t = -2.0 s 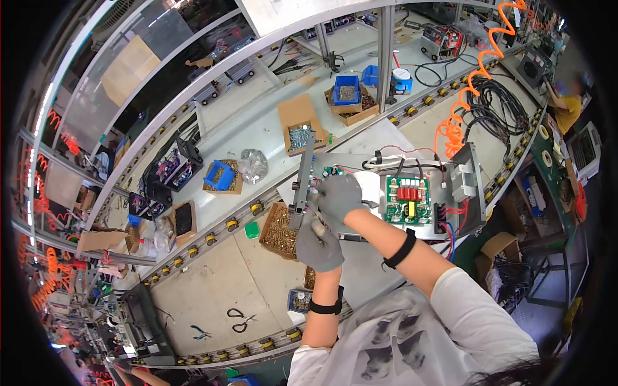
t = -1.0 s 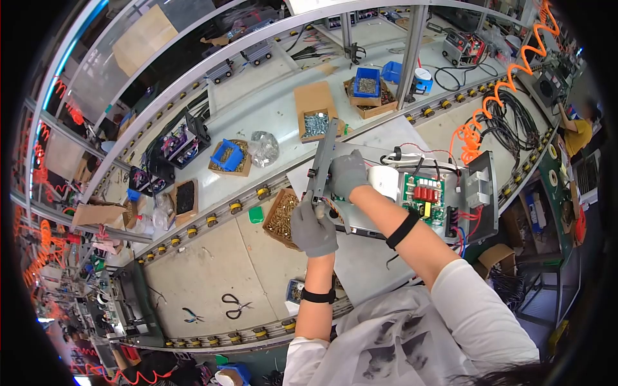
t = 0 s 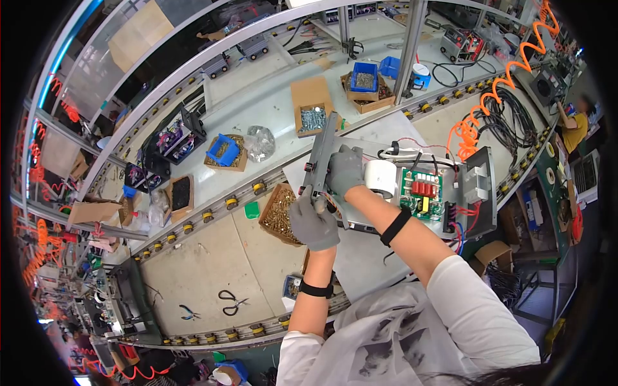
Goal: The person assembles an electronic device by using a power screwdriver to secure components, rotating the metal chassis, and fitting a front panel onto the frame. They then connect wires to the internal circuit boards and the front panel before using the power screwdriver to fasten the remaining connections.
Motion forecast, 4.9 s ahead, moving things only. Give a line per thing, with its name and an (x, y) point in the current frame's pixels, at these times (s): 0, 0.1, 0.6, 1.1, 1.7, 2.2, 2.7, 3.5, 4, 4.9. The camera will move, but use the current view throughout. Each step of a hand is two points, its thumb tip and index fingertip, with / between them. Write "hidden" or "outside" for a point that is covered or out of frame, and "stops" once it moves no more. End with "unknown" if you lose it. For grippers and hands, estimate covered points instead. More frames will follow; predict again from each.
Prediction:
gray ribbon cable: (336, 207) (336, 207) (334, 206) (330, 215) (320, 219) (339, 212) (337, 211) hidden hidden (332, 216)
left hand: (320, 196)/(308, 189) (321, 195)/(310, 190) (332, 218)/(323, 213) (321, 234)/(318, 233) (323, 235)/(316, 228) (336, 224)/(329, 218) (332, 209)/(329, 216) (313, 207)/(291, 194) (314, 200)/(298, 190) (308, 204)/(296, 193)
right hand: (327, 177)/(332, 168) (326, 176)/(331, 171) (342, 198)/(344, 187) (343, 227)/(336, 207) (334, 212)/(326, 207) (350, 211)/(345, 204) (346, 221)/(342, 212) (330, 183)/(332, 179) stops

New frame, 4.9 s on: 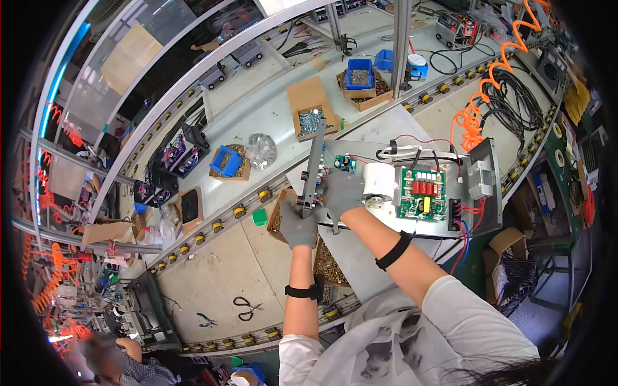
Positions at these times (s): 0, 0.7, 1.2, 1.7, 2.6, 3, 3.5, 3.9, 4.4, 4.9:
black sleeved connector wire: (409, 240) (409, 240) (409, 240) (409, 240) (409, 240) (409, 240) (395, 252) (382, 261) (365, 274) (355, 265)
left hand: (309, 211)/(295, 201) (309, 210)/(296, 201) (311, 208)/(298, 204) (312, 208)/(297, 204) (312, 208)/(295, 202) (344, 236)/(335, 229) (357, 247)/(351, 243) (325, 252)/(331, 253) (342, 257)/(354, 248) (341, 274)/(333, 270)
right hand: (327, 192)/(328, 183) (324, 187)/(328, 185) (324, 196)/(322, 183) (325, 206)/(317, 194) (323, 191)/(321, 193) (346, 224)/(347, 215) (355, 235)/(355, 232) (405, 254)/(404, 248) (387, 276)/(381, 269) (383, 267)/(375, 258)

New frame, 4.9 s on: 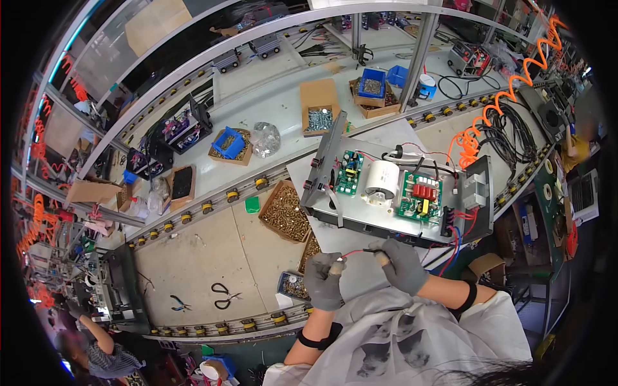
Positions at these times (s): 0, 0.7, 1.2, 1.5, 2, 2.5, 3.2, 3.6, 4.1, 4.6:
black sleeved connector wire: (359, 251) (348, 248) hidden hidden hidden hidden (380, 208) (382, 201) (387, 206) hidden
left hand: (340, 261)/(332, 257) (345, 245)/(335, 238) (349, 230)/(336, 218) (347, 230)/(341, 221) (349, 232)/(345, 227) (345, 228)/(341, 222) (344, 217)/(338, 209) stops
right hand: (382, 258)/(376, 248) (361, 244)/(354, 235) (345, 172)/(342, 170) (345, 173)/(348, 167) (341, 179)/(347, 175) (352, 218)/(351, 213) (351, 174)/(338, 175) (353, 171)/(347, 170) (353, 171)/(347, 169) (351, 184)/(348, 181)

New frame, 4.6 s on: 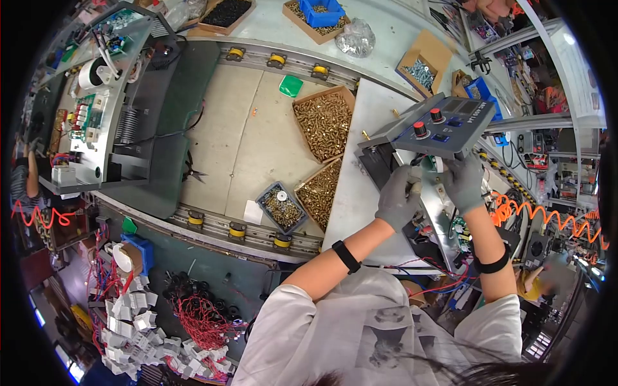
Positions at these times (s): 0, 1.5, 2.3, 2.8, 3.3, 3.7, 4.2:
red and gray power screwdriver: hidden hidden hidden (458, 209) (461, 278) (462, 363) (418, 352)
orange coiled air hose: (535, 214) (535, 214) (535, 214) (530, 195) (535, 306) hidden hidden
left hand: (415, 185)/(416, 173) (326, 143)/(323, 140) (324, 116)/(322, 118) (300, 153)/(305, 156) (399, 244)/(400, 241) (418, 339)/(415, 338) (421, 333)/(416, 334)
right hand: (449, 166)/(448, 160) (432, 280)/(436, 276) (440, 285)/(440, 284) (455, 212)/(453, 213) (464, 273)/(468, 271) (460, 383)/(467, 379) (417, 370)/(429, 360)

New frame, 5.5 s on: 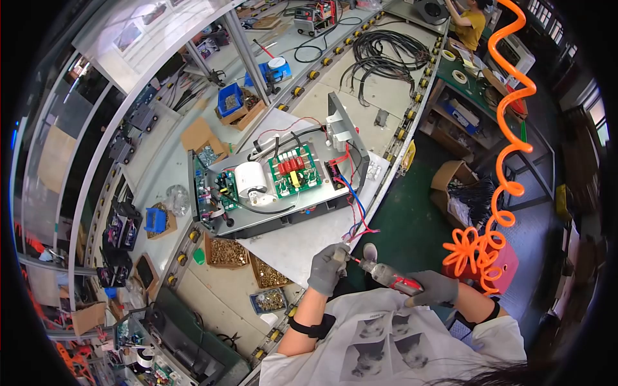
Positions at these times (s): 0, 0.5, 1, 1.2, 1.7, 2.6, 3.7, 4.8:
red and gray power screwdriver: (393, 279) (394, 285) (408, 270) (394, 273) (350, 297) (326, 299) (285, 245) (271, 246)
orange coiled air hose: (502, 207) (511, 225) (525, 234) (509, 214) (447, 260) (341, 307) (361, 195) (346, 200)
red power wire: (352, 208) (352, 208) (363, 212) (346, 216) (316, 219) (314, 226) (305, 200) (302, 200)
brass screw: (347, 256) (352, 254) (377, 226) (357, 234) (296, 263) (281, 260) (258, 200) (259, 194)
left hand: (341, 250)/(348, 250) (347, 248)/(358, 247) (366, 237)/(374, 238) (331, 256)/(335, 260) (277, 256)/(280, 252) (276, 264)/(277, 254) (269, 204)/(242, 192) (235, 212)/(238, 199)
right hand: (407, 306)/(405, 291) (404, 310)/(400, 301) (412, 302)/(414, 292) (401, 303)/(402, 293) (364, 326)/(363, 312) (339, 328)/(337, 322) (276, 262)/(289, 256) (259, 259)/(272, 260)

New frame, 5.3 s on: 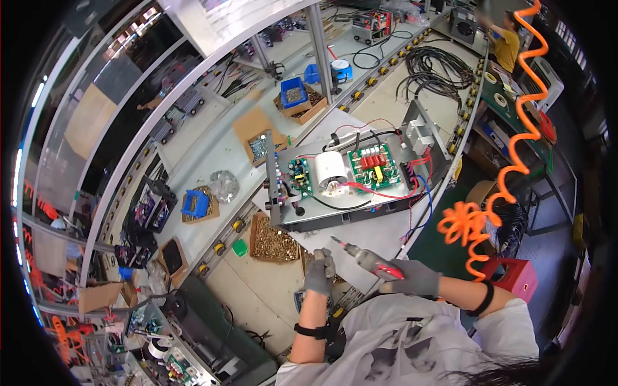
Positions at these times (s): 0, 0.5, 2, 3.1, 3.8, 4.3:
red and gray power screwdriver: (379, 266) (413, 280) (443, 232) (457, 188) (461, 152) (405, 84)
orange coiled air hose: (507, 183) (527, 206) (524, 126) (476, 87) (475, 73) (445, 31)
blue power wire: (430, 202) (430, 202) (430, 202) (430, 202) (414, 215) (411, 203)
brass screw: hidden (363, 262) (403, 236) (426, 212) (415, 179) (359, 102)
left hand: (318, 250)/(328, 250) (354, 259)/(358, 253) (390, 232)/(397, 225) (416, 222)/(405, 225) (404, 223)/(418, 225) (349, 233)/(332, 225)
right hand: (380, 288)/(385, 273) (422, 304)/(428, 286) (462, 246)/(456, 228) (480, 191)/(461, 180) (488, 157)/(465, 150) (431, 90)/(414, 80)

